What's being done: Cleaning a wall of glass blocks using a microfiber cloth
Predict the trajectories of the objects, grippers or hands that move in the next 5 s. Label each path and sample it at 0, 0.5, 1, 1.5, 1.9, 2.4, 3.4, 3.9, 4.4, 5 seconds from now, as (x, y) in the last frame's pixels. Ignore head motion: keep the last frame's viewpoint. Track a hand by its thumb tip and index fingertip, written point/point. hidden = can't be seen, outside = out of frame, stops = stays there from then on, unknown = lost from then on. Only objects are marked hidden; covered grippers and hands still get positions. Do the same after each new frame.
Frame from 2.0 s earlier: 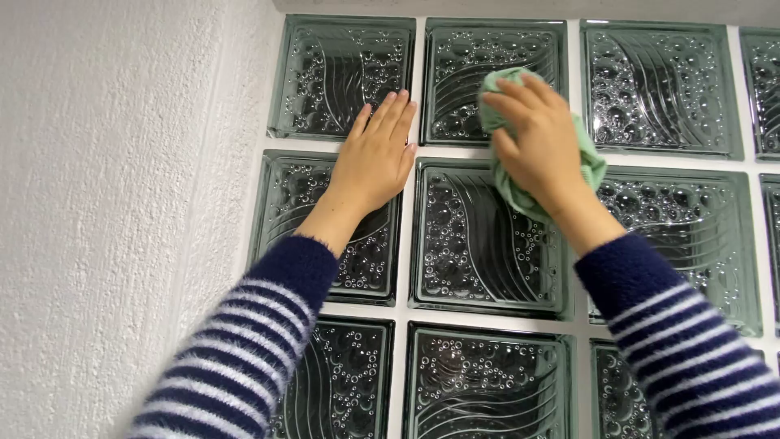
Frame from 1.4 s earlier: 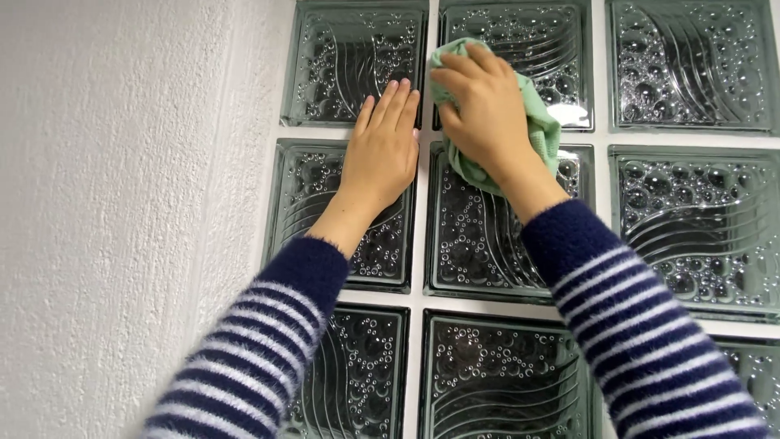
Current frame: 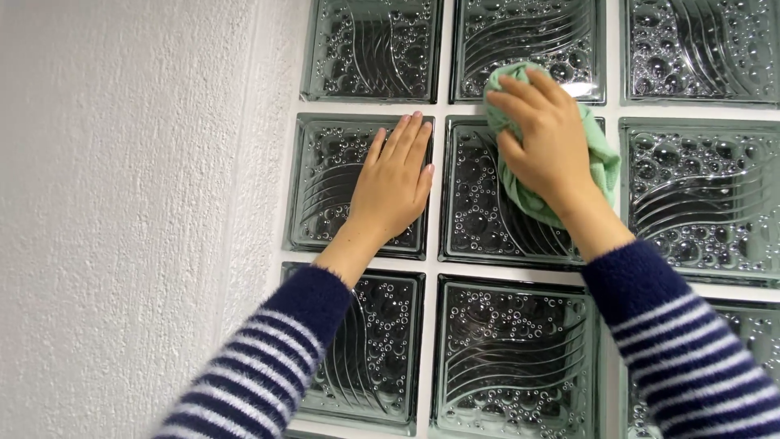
light green microfiber cloth: (551, 144) (584, 186) (519, 197) (564, 185) (508, 181) (528, 259) (578, 220) (646, 248) (639, 184) (657, 187)
left hand: (432, 166)/(430, 124) (427, 169)/(431, 129) (430, 166)/(437, 126) (435, 179)/(439, 138) (424, 208)/(422, 164) (421, 207)/(424, 167) (420, 211)/(423, 171) (407, 203)/(415, 165) (480, 222)/(495, 181) (530, 228)/(534, 185)
right hand: (501, 128)/(488, 92) (546, 171)/(522, 136) (476, 195)/(451, 160) (521, 170)/(509, 134) (458, 175)/(444, 137) (490, 262)/(455, 229) (531, 216)/(505, 179) (602, 238)/(576, 201) (595, 166)/(583, 131) (621, 171)/(608, 134)

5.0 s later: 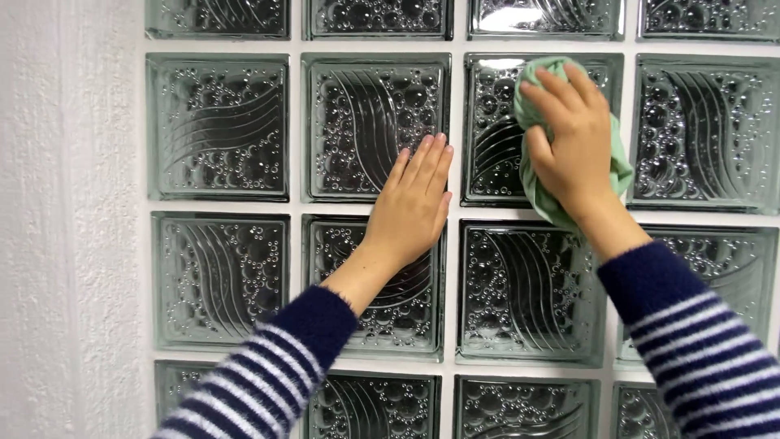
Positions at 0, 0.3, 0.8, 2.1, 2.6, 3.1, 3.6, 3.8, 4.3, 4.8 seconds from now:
light green microfiber cloth: (570, 143) (529, 132) (576, 170) (534, 128) (594, 140) (599, 80) (598, 15) outside outside (539, 41)
left hand: (451, 194)/(451, 147) (449, 198)/(450, 151) (434, 195)/(438, 150) (408, 189)/(409, 144) (426, 190)/(425, 142) (439, 131)/(432, 85) (434, 119)/(429, 72) (434, 116)/(431, 67) (433, 113)/(431, 66) (431, 119)/(432, 70)
right hand: (538, 126)/(524, 87) (485, 114)/(472, 80) (543, 161)/(521, 125) (489, 115)/(476, 75) (555, 128)/(540, 89) (564, 58)/(550, 19) outside outside outside (504, 25)/outside

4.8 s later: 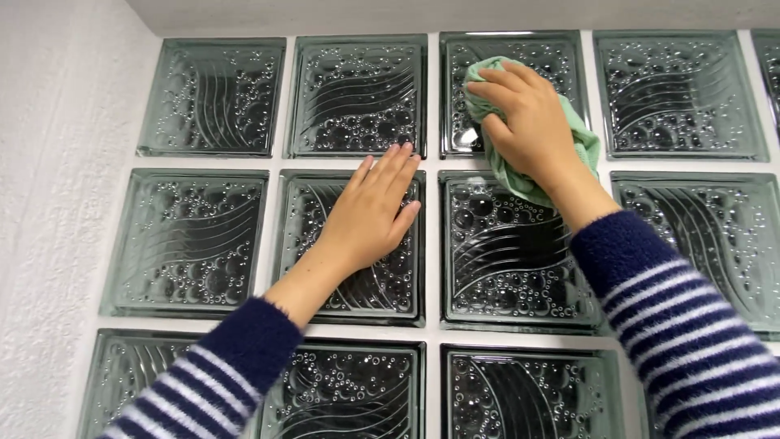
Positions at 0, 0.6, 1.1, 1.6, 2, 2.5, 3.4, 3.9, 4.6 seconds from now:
light green microfiber cloth: (530, 130) (581, 167) (488, 134) (492, 76) (524, 74) (580, 73) (620, 153) (625, 225) (659, 276)
left hand: (419, 203)/(420, 155) (420, 204)/(419, 157) (417, 202)/(417, 156) (418, 194)/(417, 146) (421, 192)/(420, 144) (428, 188)/(427, 141) (444, 219)/(442, 175) (517, 270)/(509, 223) (519, 275)/(497, 221)
right hand: (494, 115)/(470, 88) (543, 144)/(521, 116) (446, 115)/(427, 90) (451, 46)/(439, 22) (486, 41)/(476, 18) (549, 37)/(541, 10) (596, 125)/(592, 93) (596, 204)/(589, 166) (632, 255)/(618, 212)

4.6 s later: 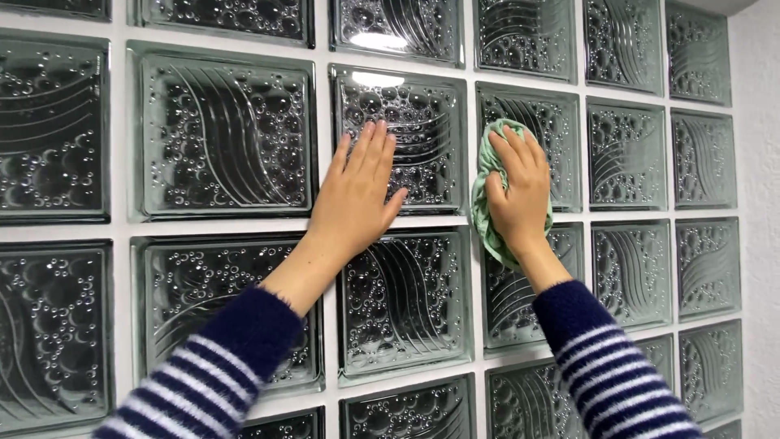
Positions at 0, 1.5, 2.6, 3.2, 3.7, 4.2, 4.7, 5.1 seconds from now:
light green microfiber cloth: (511, 193) (492, 121) (465, 129) (499, 191) (513, 161) (519, 157) (509, 133) (502, 157)
left hand: (409, 191)/(392, 139) (361, 176)/(352, 118) (365, 191)/(365, 143) (414, 178)/(409, 132) (453, 182)/(443, 136) (417, 176)/(405, 130) (356, 171)/(365, 125) (401, 160)/(408, 115)
right hand: (495, 176)/(489, 138) (466, 94)/(458, 57) (433, 109)/(424, 69) (469, 175)/(460, 135) (490, 142)/(478, 104) (506, 131)/(501, 94) (488, 107)/(478, 73) (474, 138)/(462, 102)

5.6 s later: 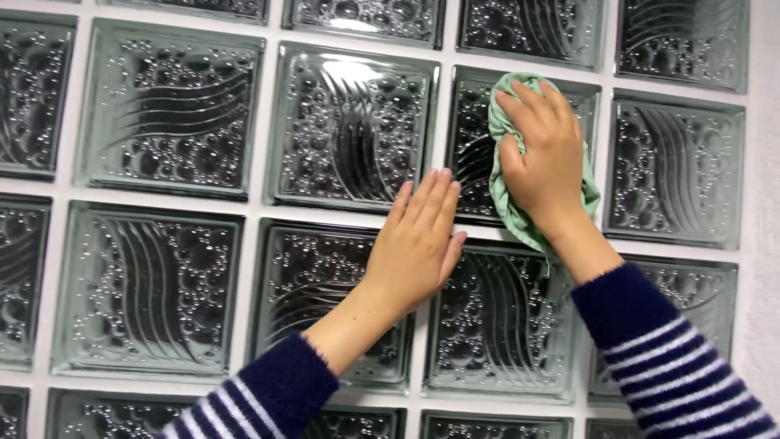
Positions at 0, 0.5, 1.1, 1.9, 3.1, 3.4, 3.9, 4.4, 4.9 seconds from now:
light green microfiber cloth: (541, 162) (512, 180) (553, 147) (587, 243) (589, 175) (608, 171) (618, 173) (655, 217) (655, 307)
left hand: (466, 235)/(457, 185) (438, 218)/(433, 171) (419, 214)/(417, 166) (494, 261)/(510, 212) (522, 277)/(518, 224) (512, 272)/(508, 220) (499, 267)/(493, 216) (522, 282)/(517, 230) (519, 305)/(516, 254)
right hand: (510, 139)/(496, 97) (471, 164)/(458, 122) (526, 118)/(521, 76) (554, 222)/(536, 184) (560, 146)/(550, 110) (583, 139)/(576, 104) (601, 138)/(601, 103) (637, 181)/(641, 145) (634, 272)/(637, 231)

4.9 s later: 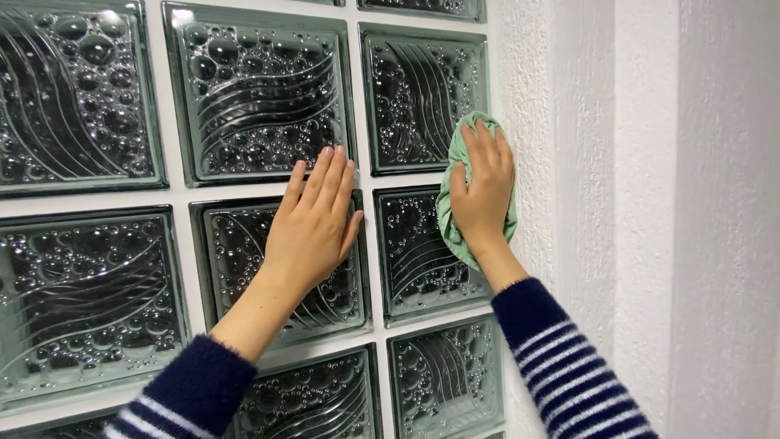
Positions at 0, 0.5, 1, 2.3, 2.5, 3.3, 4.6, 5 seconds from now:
light green microfiber cloth: (477, 191) (491, 246) (471, 273) (482, 337) (461, 289) (392, 315) (370, 369) (333, 393)
left hand: (362, 211)/(353, 163) (372, 293)/(364, 240) (314, 342)/(299, 279) (325, 357)/(314, 290) (321, 359)/(309, 293) (296, 384)/(285, 317) (150, 427)/(133, 357) (146, 438)/(129, 366)
right hand: (461, 164)/(462, 126) (476, 223)/(474, 182) (451, 245)/(450, 205) (448, 317)/(438, 275) (433, 264)/(428, 222) (350, 302)/(329, 256) (330, 362)/(300, 321) (287, 365)/(264, 330)

